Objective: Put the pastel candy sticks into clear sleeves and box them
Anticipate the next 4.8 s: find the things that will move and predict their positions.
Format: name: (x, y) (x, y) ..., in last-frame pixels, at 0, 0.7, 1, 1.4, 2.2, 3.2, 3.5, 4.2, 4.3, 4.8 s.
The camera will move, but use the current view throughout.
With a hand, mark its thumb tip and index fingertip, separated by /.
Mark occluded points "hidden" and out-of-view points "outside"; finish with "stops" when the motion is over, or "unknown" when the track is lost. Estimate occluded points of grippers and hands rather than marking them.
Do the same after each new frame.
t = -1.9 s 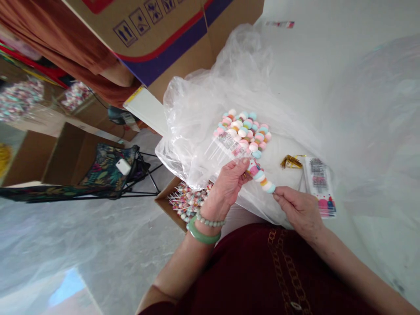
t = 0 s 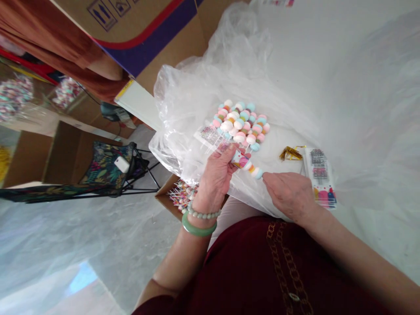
pastel candy stick with blue ends: (243, 161) (249, 161) (249, 165) (241, 156) (242, 149) (247, 167) (291, 171) (277, 167) (286, 168) (280, 165)
clear printed sleeve: (222, 145) (229, 148) (228, 147) (235, 149) (242, 149) (247, 167) (292, 170) (277, 167) (287, 167) (281, 164)
gold twist tie: hidden hidden hidden hidden hidden hidden hidden (296, 192) (279, 183) (267, 179)
left hand: (238, 144)/(238, 144) (240, 145)/(241, 145) (240, 145)/(244, 146) (250, 151)/(253, 152) (269, 165)/(265, 169) (264, 191)/(266, 198) (277, 188)/(275, 195) (270, 186)/(268, 190) (277, 187)/(271, 193) (275, 180)/(268, 191)
right hand: (267, 183)/(265, 189) (272, 184)/(270, 188) (271, 188)/(268, 190) (262, 180)/(261, 183) (268, 177)/(262, 163) (273, 193)/(274, 190) (285, 177)/(283, 171) (297, 187)/(293, 190) (287, 186)/(280, 187) (274, 182)/(273, 172)

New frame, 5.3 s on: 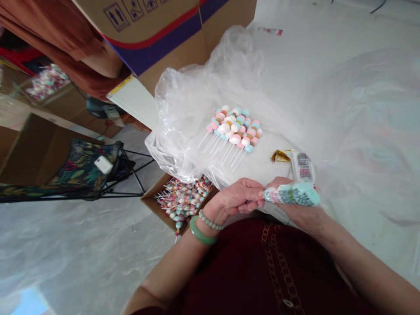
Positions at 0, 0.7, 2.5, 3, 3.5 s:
pastel candy stick with blue ends: (290, 194) (265, 161) hidden hidden hidden
clear printed sleeve: (291, 194) (265, 161) hidden hidden hidden
left hand: (266, 194)/(260, 203) (262, 170)/(273, 187) (195, 185)/(189, 183) (204, 170)/(205, 168) (214, 186)/(217, 178)
right hand: (268, 196)/(270, 195) (267, 179)/(264, 181) (226, 214)/(232, 215) unknown

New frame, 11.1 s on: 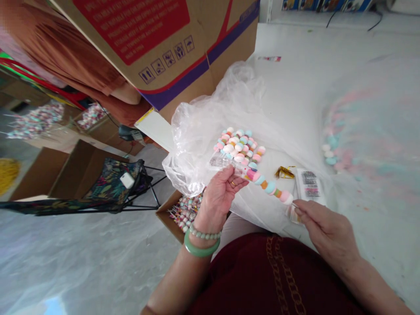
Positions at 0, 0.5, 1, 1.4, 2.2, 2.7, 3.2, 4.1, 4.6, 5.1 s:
clear printed sleeve: (233, 166) (239, 168) (243, 165) (247, 168) (243, 165) (242, 167) (251, 170) (240, 163) (241, 166) (241, 167)
pastel candy stick with pink ends: (270, 188) (269, 189) (265, 188) (260, 188) (259, 185) (258, 187) (263, 185) (256, 180) stops
left hand: (233, 166)/(235, 169) (244, 167)/(245, 173) (255, 171)/(259, 173) (256, 174)/(261, 177) (253, 173)/(258, 174) (249, 172)/(253, 170) (259, 177)/(264, 175) (251, 168)/(252, 163) (250, 164)/(253, 166) (252, 168)/(255, 170)
right hand: (299, 212)/(290, 206) (294, 210)/(289, 212) (285, 208)/(282, 210) (275, 212)/(275, 216) (273, 208)/(276, 214) (274, 213)/(275, 217) (276, 206)/(276, 210) (270, 199)/(272, 204) (268, 199)/(269, 204) (266, 201)/(267, 204)

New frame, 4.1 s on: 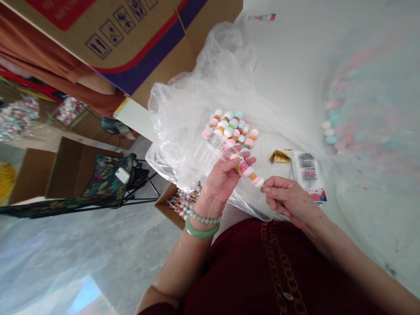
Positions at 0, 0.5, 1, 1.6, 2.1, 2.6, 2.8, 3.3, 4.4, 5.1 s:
pastel candy stick with pink ends: (247, 169) (245, 168) (244, 170) (247, 171) (247, 170) (251, 171) (251, 174) (243, 168) (243, 163) (241, 160)
left hand: (240, 157)/(242, 150) (239, 152)/(242, 154) (242, 156)/(245, 158) (234, 155)/(241, 156) (236, 153)/(241, 157) (243, 155)/(247, 157) (243, 156)/(249, 160) (239, 154)/(244, 158) (237, 151)/(246, 153) (249, 160)/(252, 161)
right hand: (262, 188)/(265, 193) (261, 188)/(262, 193) (259, 190)/(260, 193) (266, 192)/(268, 195) (265, 189)/(266, 192) (268, 191)/(268, 194) (268, 195)/(272, 198) (270, 187)/(267, 191) (266, 183)/(264, 188) (265, 185)/(262, 189)

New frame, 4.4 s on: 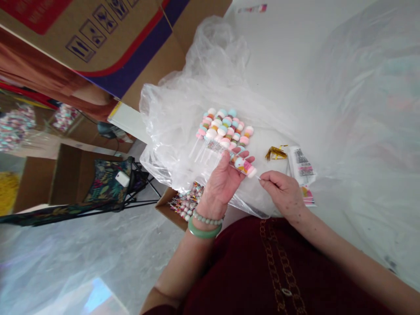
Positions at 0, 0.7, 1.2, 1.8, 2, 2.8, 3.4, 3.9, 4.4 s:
clear printed sleeve: (224, 153) (230, 153) (230, 162) (232, 166) (235, 175) (233, 169) (233, 169) (240, 168) (261, 166)
pastel candy stick with pink ends: (238, 162) (236, 159) (230, 162) (230, 165) (233, 174) (232, 167) (233, 169) (240, 168) (261, 166)
left hand: (231, 150)/(241, 151) (245, 159)/(248, 159) (234, 157)/(239, 156) (249, 173)/(253, 184) (258, 182)/(257, 197) (247, 177)/(254, 177) (254, 173)/(259, 173) (254, 189)/(256, 202) (255, 183)/(253, 192)
right hand: (262, 181)/(260, 186) (262, 183)/(259, 187) (257, 185)/(255, 190) (262, 190)/(261, 192) (265, 188)/(260, 176) (264, 190)/(254, 185) (255, 184)/(251, 182) (257, 188)/(259, 180) (289, 178)/(290, 181)

